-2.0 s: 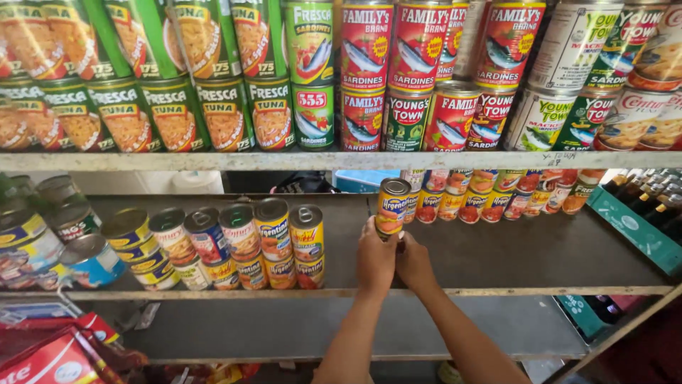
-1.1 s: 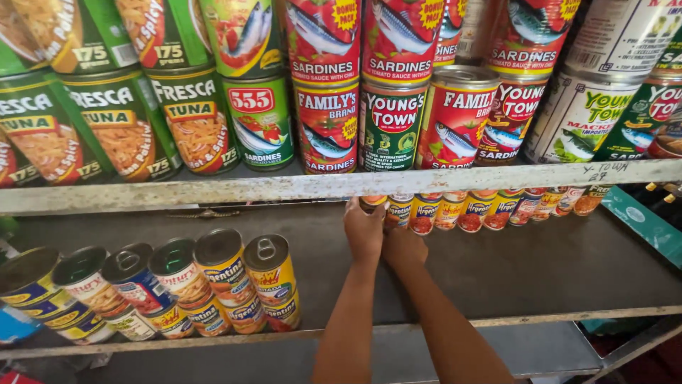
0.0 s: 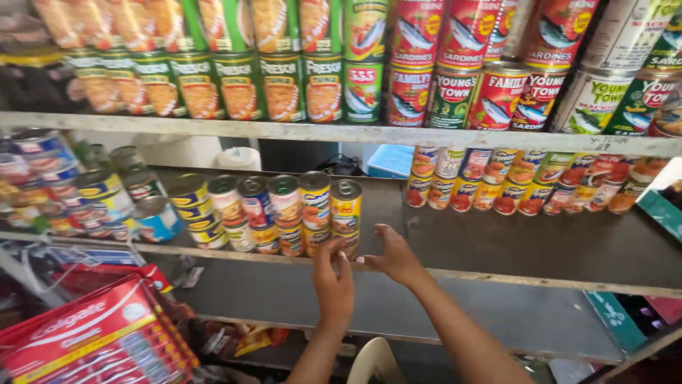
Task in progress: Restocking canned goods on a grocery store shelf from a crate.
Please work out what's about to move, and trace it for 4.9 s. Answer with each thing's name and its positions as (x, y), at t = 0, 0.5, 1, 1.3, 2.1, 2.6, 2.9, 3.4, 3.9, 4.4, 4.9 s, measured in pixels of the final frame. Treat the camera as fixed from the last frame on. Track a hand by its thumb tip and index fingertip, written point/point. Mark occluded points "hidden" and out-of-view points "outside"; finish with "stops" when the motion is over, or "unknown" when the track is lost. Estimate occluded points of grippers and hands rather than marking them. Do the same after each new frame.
stack of yellow Wow can and Argentina can: (345, 217) (351, 224) (389, 213) (391, 203) (395, 188) (398, 183) (394, 178) stops
stack of two orange Argentina cans: (317, 214) (317, 214) (317, 214) (317, 214) (317, 214) (317, 214) (317, 214) (323, 216) (345, 218) (367, 199) (373, 186)
left hand: (342, 252)/(341, 239) (352, 262)/(341, 247) (395, 229)/(374, 212) (401, 213)/(379, 198) (405, 183)/(398, 182) (408, 185)/(394, 178) (399, 201)/(389, 185) (318, 242)/(310, 227) (346, 242)/(318, 219) (373, 214)/(353, 200) (380, 183)/(363, 176)
right hand: (363, 259)/(378, 225) (354, 257)/(365, 247) (386, 244)/(397, 238) (392, 226)/(398, 223) (399, 211)/(403, 217) (398, 215)/(404, 216) (394, 220)/(394, 211) (326, 248)/(336, 245) (345, 258)/(355, 247) (366, 236)/(375, 223) (378, 209)/(387, 214)

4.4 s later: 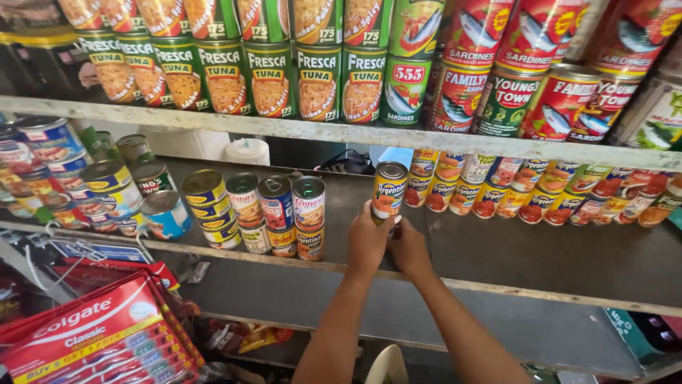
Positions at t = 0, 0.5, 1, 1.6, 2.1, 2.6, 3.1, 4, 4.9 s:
stack of two orange Argentina cans: (387, 201) (391, 185) (410, 196) (413, 198) (384, 174) stops
stack of Century tuna can and Argentina can: (309, 219) (309, 219) (309, 219) (309, 219) (309, 219) (318, 216) (345, 219) (373, 183) (381, 190)
left hand: (396, 217)/(373, 202) (400, 183)/(381, 174) (398, 181)/(396, 182) (401, 186)/(395, 186) (363, 208)/(361, 191) (298, 256)/(296, 241) (360, 239)/(328, 219) (377, 185)/(362, 176) (387, 180)/(383, 173)
right hand: (383, 238)/(393, 225) (394, 209)/(403, 214) (399, 205)/(404, 211) (396, 216)/(400, 215) (345, 245)/(346, 214) (311, 253)/(329, 240) (349, 252)/(357, 244) (371, 213)/(376, 213) (381, 208)/(391, 213)

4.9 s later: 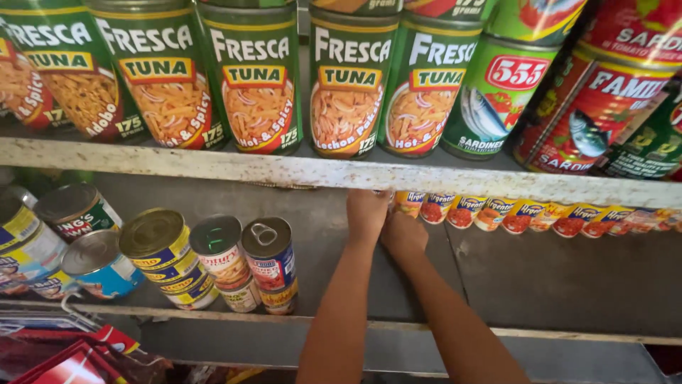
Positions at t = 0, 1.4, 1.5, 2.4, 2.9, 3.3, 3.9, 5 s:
stack of Century tuna can and Argentina can: (382, 196) hidden hidden (360, 202) stops
stack of blue-red can and yellow can: (273, 267) (263, 268) (266, 275) (335, 211) (347, 186) (357, 195) (359, 188) (348, 193)
stack of Century tuna can and white can: (227, 266) (227, 266) (227, 266) (227, 266) (227, 266) (227, 266) (227, 266) (242, 249)
left hand: (391, 186)/(385, 175) (191, 360)/(178, 341) (218, 345)/(202, 327) (344, 228)/(317, 205) (358, 185)/(334, 168) (356, 182)/(350, 177) (355, 192)/(344, 179) (262, 263)/(232, 244)
right hand: (381, 218)/(393, 222) (270, 287)/(286, 264) (274, 293)/(289, 270) (333, 234)/(344, 224) (349, 211)/(359, 218) (351, 207)/(361, 211) (357, 215)/(361, 211) (262, 273)/(271, 252)

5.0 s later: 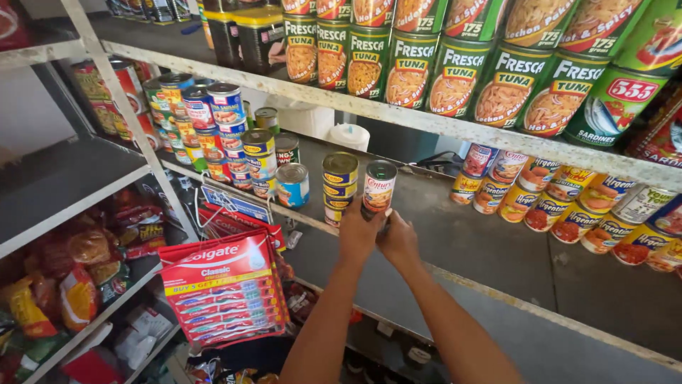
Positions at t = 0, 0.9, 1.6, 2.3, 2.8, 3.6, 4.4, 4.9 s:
stack of Century tuna can and white can: (377, 196) (435, 184) (442, 186) (440, 174) stops
stack of short yellow-blue Reno cans: (340, 189) (340, 189) (340, 189) (340, 189) (338, 186) (410, 169) (414, 168) (491, 166)
left hand: (386, 212)/(368, 196) (446, 180)/(429, 171) (451, 177)/(445, 173) (329, 189)/(289, 167) (350, 192)/(331, 184) (421, 168)/(401, 158) (425, 164)/(414, 164) (462, 346)/(450, 323)
right hand: (376, 229)/(385, 216) (434, 208)/(441, 212) (441, 204)/(447, 211) (363, 214)/(381, 197) (337, 216)/(348, 204) (409, 201)/(420, 203) (411, 201)/(415, 201) outside

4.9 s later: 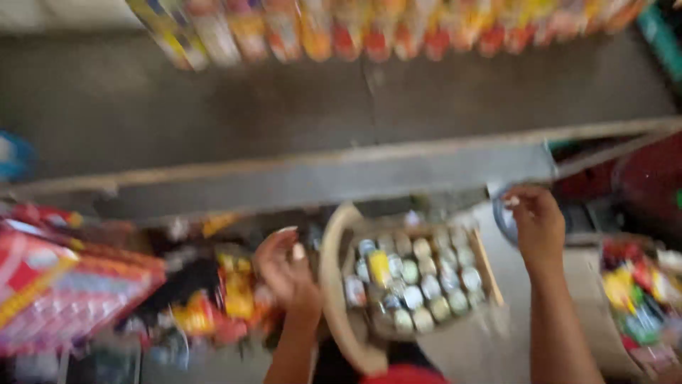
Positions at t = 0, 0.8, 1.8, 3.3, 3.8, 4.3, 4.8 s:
yellow-labelled can: (378, 267) (369, 248) (376, 98) (405, 115) stops
white Century tuna can: (355, 290) (355, 290) (355, 290) hidden (334, 287) (359, 248) (433, 32)
left hand: (296, 251)/(276, 234) (380, 252)/(360, 254) (365, 115)/(342, 46) (339, 251)/(333, 241) (340, 291)/(331, 283) (372, 266)/(340, 244) (423, 92)/(405, 33)
right hand: (513, 201)/(515, 195) (455, 286)/(448, 266) (376, 132)/(394, 77) (396, 243)/(391, 230) (363, 301)/(351, 285) (366, 259)/(354, 251) (421, 77)/outside

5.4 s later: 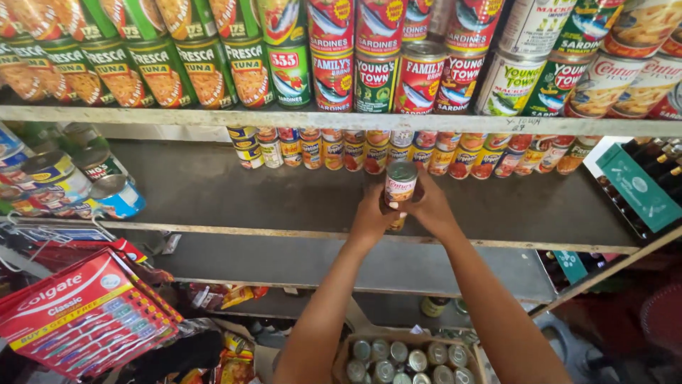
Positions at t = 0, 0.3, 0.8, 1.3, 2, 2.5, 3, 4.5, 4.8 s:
yellow-labelled can: (397, 221) (397, 221) (324, 206) (275, 216) hidden hidden (280, 211) hidden hidden
white Century tuna can: (401, 183) (401, 188) (318, 173) (264, 184) hidden hidden (267, 186) hidden hidden
yellow Argentina can: hidden hidden hidden hidden (394, 367) (389, 365) (387, 273) hidden hidden
left hand: (403, 210)/(390, 185) (406, 213)/(392, 191) (326, 194)/(319, 185) (272, 206)/(265, 195) (380, 372)/(377, 359) (378, 382)/(379, 360) (388, 295)/(374, 256) (429, 313)/(433, 302) outside/(442, 371)
right hand: (396, 205)/(412, 165) (396, 210)/(407, 174) (399, 222)/(406, 199) (374, 253)/(367, 240) outside/(411, 372) (391, 375)/(395, 354) (402, 279)/(403, 264) (501, 320)/(502, 309) outside/(472, 377)

